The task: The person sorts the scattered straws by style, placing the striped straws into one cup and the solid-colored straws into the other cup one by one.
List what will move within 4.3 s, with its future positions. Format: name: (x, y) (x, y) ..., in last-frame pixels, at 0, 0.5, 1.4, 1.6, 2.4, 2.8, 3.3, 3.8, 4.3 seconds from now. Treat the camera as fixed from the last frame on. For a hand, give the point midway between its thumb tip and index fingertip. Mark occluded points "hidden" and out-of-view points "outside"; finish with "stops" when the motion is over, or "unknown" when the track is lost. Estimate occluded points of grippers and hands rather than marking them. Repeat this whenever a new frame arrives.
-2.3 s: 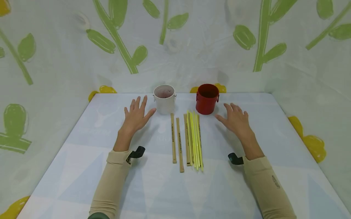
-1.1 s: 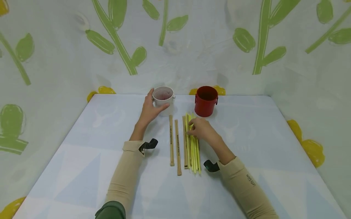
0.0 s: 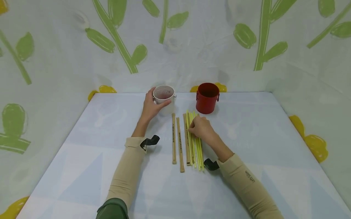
brown paper-wrapped straw: (190, 139) (192, 135) (192, 126) (194, 121) (193, 109) (188, 100) (183, 85) (182, 73) (178, 63)
right hand: (188, 131) (190, 129) (192, 116) (193, 114) (188, 106) (185, 94) (181, 79) (180, 69) (175, 58)

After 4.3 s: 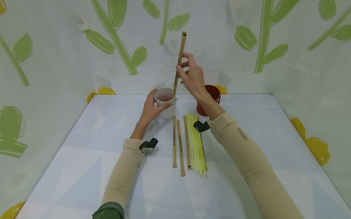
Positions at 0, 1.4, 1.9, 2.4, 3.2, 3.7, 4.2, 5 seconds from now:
brown paper-wrapped straw: (179, 65) (170, 84) (168, 88) stops
right hand: (176, 60) (168, 77) (166, 83) (166, 84) (178, 93) (188, 106) (192, 116) (199, 126)

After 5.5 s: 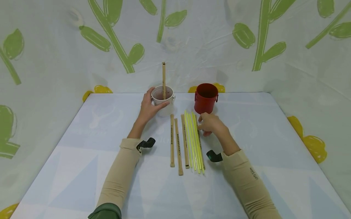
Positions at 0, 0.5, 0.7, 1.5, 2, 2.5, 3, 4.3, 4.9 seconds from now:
brown paper-wrapped straw: (200, 142) (199, 141) (199, 141) (199, 141) (199, 141) (199, 141) (198, 141) (199, 141) (200, 134)

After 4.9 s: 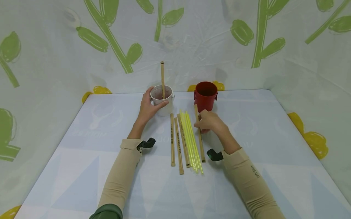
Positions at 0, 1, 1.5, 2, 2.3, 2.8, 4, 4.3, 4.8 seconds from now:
brown paper-wrapped straw: (200, 133) (198, 120) (197, 116) (193, 113) (191, 112) (186, 97) (174, 60) (172, 63) (171, 74)
right hand: (196, 125) (194, 112) (193, 108) (190, 106) (188, 105) (184, 91) (172, 57) (170, 59) (169, 69)

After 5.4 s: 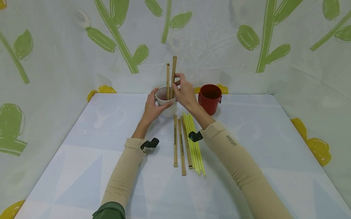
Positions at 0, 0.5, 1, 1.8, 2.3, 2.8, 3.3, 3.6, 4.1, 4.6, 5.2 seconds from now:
right hand: (172, 80) (170, 82) (171, 83) (177, 96) (175, 121) (170, 134) (171, 138) (172, 138) (174, 138) (174, 137) (175, 133)

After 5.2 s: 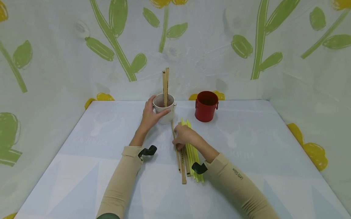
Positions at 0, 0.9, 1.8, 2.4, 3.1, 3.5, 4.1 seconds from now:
brown paper-wrapped straw: (176, 146) (176, 139) (180, 130) (182, 123) (183, 107) (185, 103) (183, 98)
right hand: (173, 139) (174, 133) (178, 125) (180, 118) (181, 111) (183, 107) (180, 106)

